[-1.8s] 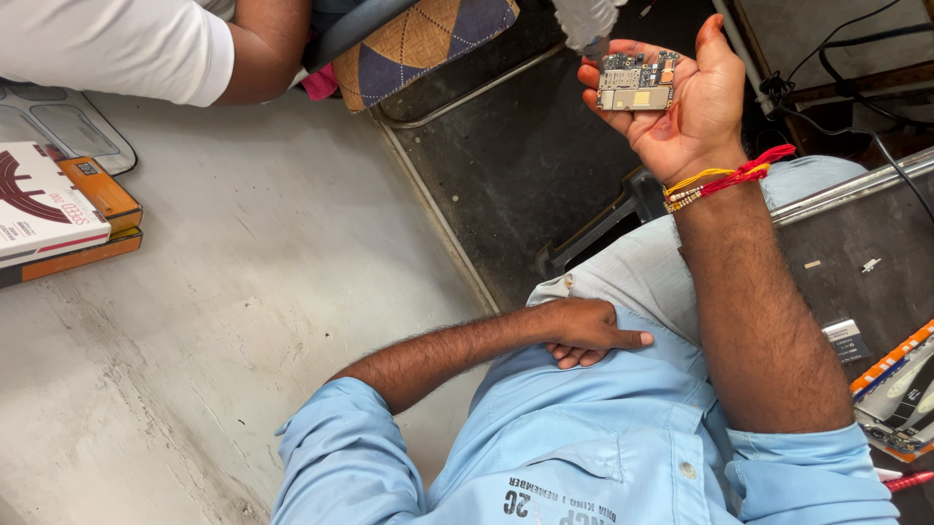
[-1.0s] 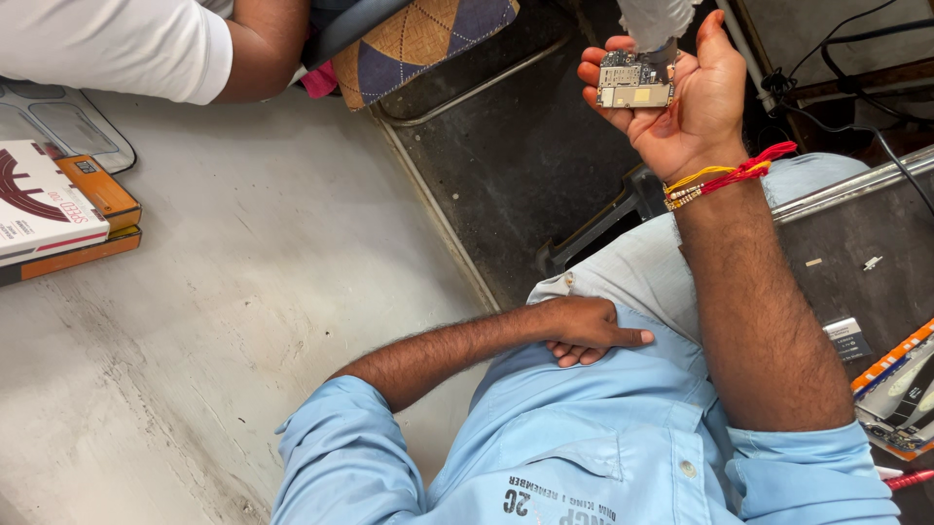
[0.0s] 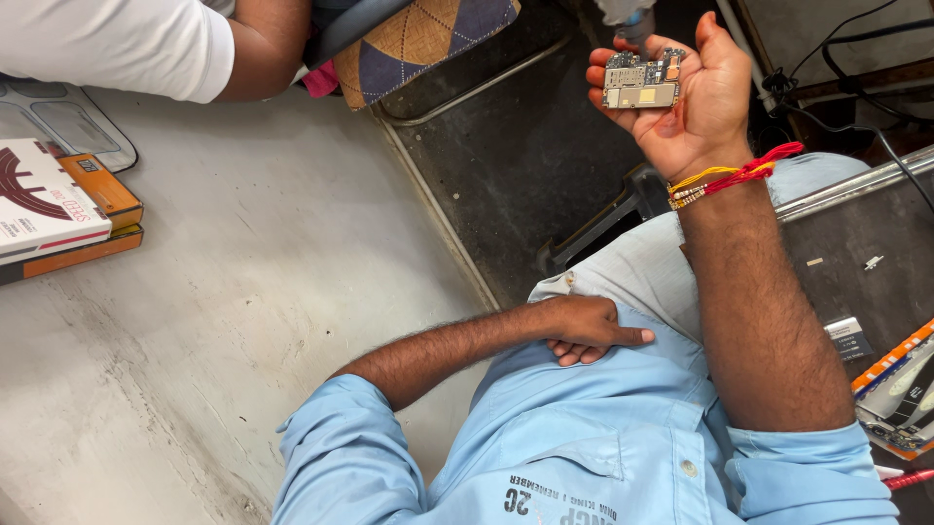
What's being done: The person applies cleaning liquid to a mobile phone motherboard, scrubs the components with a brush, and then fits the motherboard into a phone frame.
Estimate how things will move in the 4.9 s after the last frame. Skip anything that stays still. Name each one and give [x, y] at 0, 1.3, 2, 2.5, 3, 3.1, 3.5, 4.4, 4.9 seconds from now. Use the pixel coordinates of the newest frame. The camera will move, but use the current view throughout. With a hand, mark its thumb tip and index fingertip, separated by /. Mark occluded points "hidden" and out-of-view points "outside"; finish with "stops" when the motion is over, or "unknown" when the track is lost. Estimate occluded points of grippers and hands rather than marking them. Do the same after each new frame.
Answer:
phone motherboard: [642, 80] [553, 105] [547, 102] stops
left hand: [648, 338]/[582, 358] [461, 86]/[564, 37] [450, 87]/[561, 25] [451, 86]/[557, 32] [451, 87]/[556, 25] [453, 87]/[556, 29] [455, 90]/[551, 31] [456, 86]/[556, 25] [453, 83]/[550, 31]
right hand: [723, 19]/[626, 40] [761, 22]/[675, 27] [753, 26]/[671, 32] [747, 28]/[667, 31] [744, 37]/[667, 31] [745, 37]/[668, 31] [745, 33]/[668, 31] [736, 37]/[667, 27] [733, 37]/[667, 26]

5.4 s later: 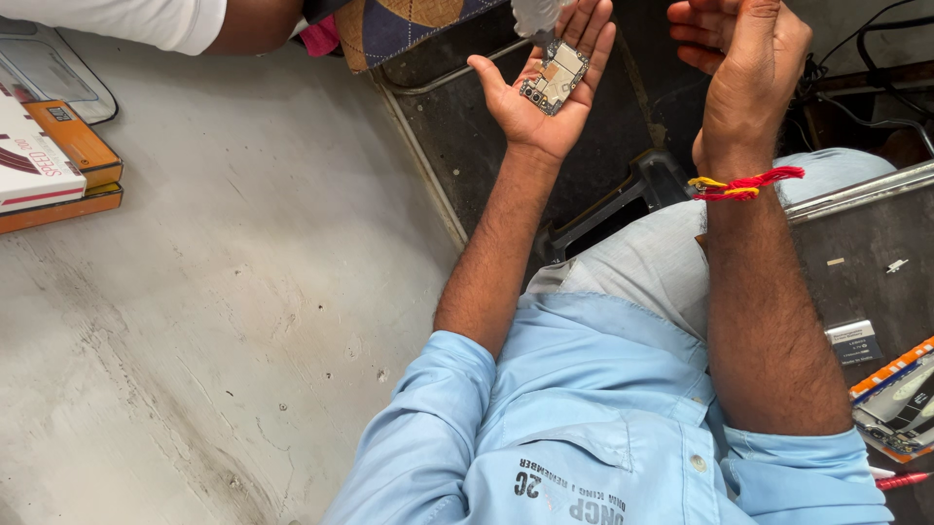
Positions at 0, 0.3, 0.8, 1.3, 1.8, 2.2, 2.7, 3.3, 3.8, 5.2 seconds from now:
phone motherboard: [555, 77] [552, 78] [549, 75] [549, 79] [546, 78] [547, 79] [545, 82] [546, 83] [546, 83] [555, 102]
left hand: [461, 56]/[571, 3] [458, 56]/[568, 4] [454, 53]/[565, 1] [452, 57]/[560, 2] [457, 60]/[555, 3] [455, 58]/[555, 4] [454, 61]/[557, 7] [458, 64]/[551, 15] [453, 61]/[558, 10] [476, 59]/[580, 24]
right hand: [770, 13]/outside [773, 10]/[697, 1] [783, 15]/[700, 3] [778, 14]/[698, 1] [772, 13]/[695, 2] [771, 14]/[695, 2] [770, 15]/[696, 3] [771, 16]/[694, 4] [770, 18]/[694, 2] outside

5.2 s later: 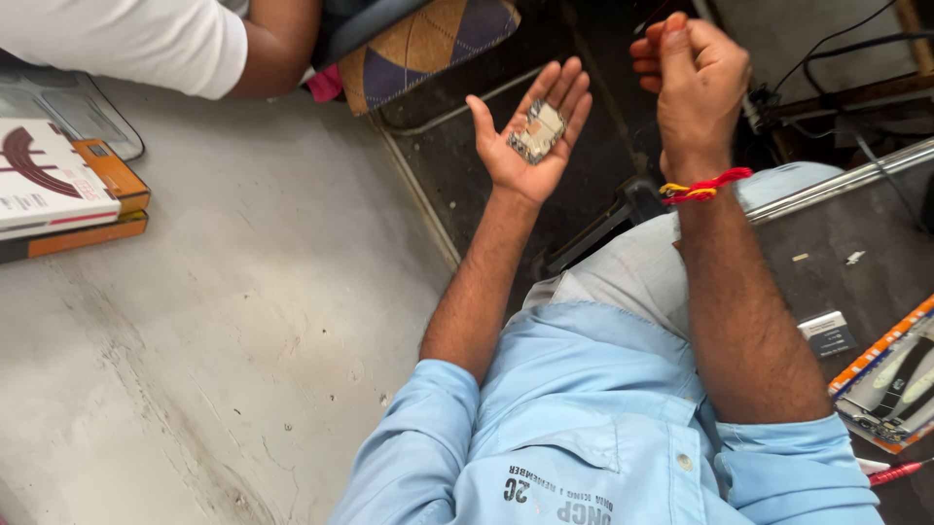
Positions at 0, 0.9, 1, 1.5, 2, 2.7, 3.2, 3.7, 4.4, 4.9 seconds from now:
phone motherboard: [537, 131] [604, 88] [600, 84] [603, 90] stops
left hand: [463, 96]/[556, 63] [568, 190]/[591, 226] [608, 234]/[617, 279] [642, 294]/[625, 309] [640, 296]/[622, 310] stops
right hand: [674, 16]/[645, 38] [691, 56]/[600, 39] [689, 55]/[599, 37] [693, 63]/[602, 41] [693, 67]/[601, 43] stops

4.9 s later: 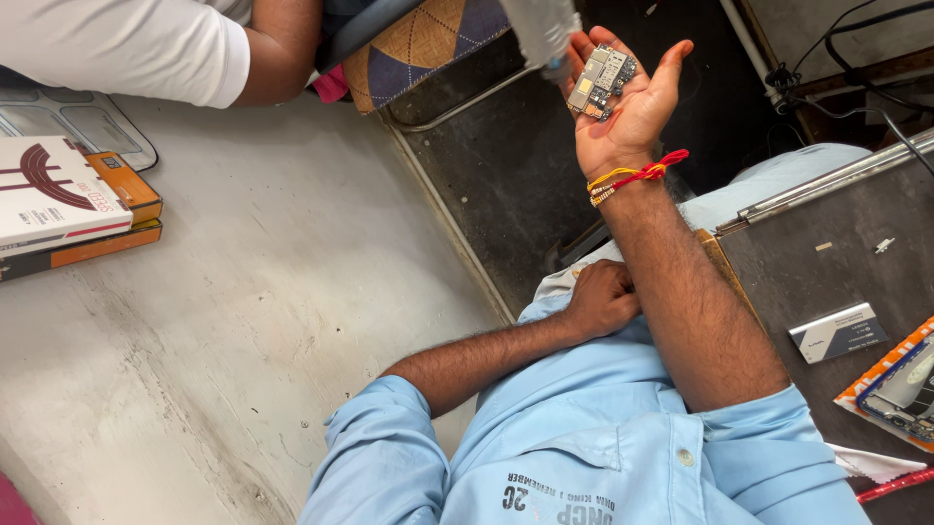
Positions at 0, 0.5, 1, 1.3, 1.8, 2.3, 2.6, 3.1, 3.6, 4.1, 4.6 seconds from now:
phone motherboard: [601, 82] [602, 84] [586, 91] [577, 117] [768, 432] [866, 523] [879, 513] [910, 461] outside outside outside
left hand: [651, 293]/[629, 305] [650, 295]/[627, 307] [641, 295]/[625, 306] [622, 284]/[625, 272] [608, 221]/[596, 258] outside/[886, 365] outside [928, 350]/outside outside outside outside
right hand: [693, 53]/[598, 33] [693, 54]/[598, 34] [672, 44]/[580, 38] [632, 60]/[559, 66] [766, 438]/[743, 403] [858, 518]/[870, 491] [889, 518]/[912, 502] outside outside outside outside

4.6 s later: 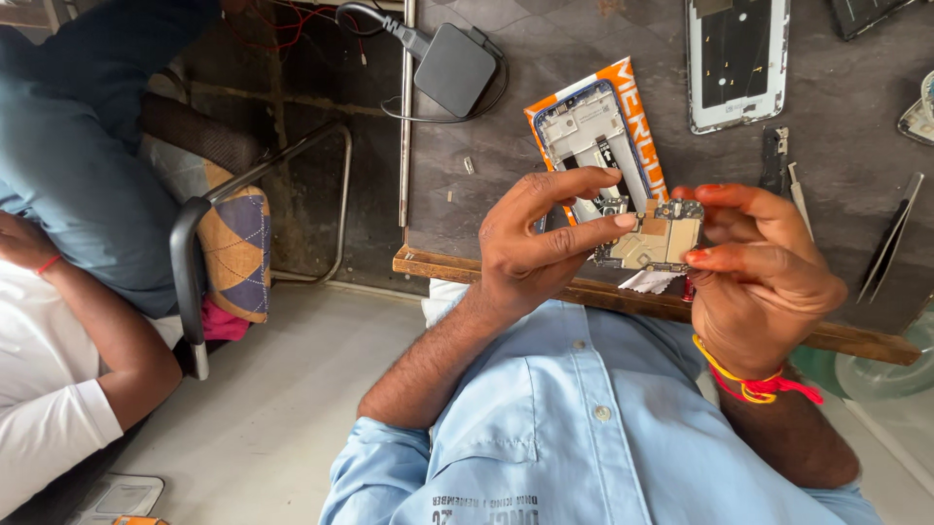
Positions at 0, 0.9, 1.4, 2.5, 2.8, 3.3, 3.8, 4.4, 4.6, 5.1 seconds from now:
phone motherboard: [648, 235] [631, 230] [704, 167] [717, 125] [703, 108] [688, 96] [586, 140] stops
left hand: [607, 234]/[630, 217] [600, 240]/[590, 192] [590, 195]/[574, 162] [617, 168]/[610, 144] [618, 170]/[613, 150] [616, 205]/[617, 197] [613, 270]/[627, 250] [615, 271]/[626, 250] [614, 271]/[625, 250] [614, 261]/[624, 243]
right hand: [681, 247]/[701, 253] [685, 231]/[687, 202] [734, 175]/[764, 135] [749, 129]/[782, 98] [731, 119]/[769, 85] [712, 101]/[745, 66] [611, 128]/[609, 95] stops

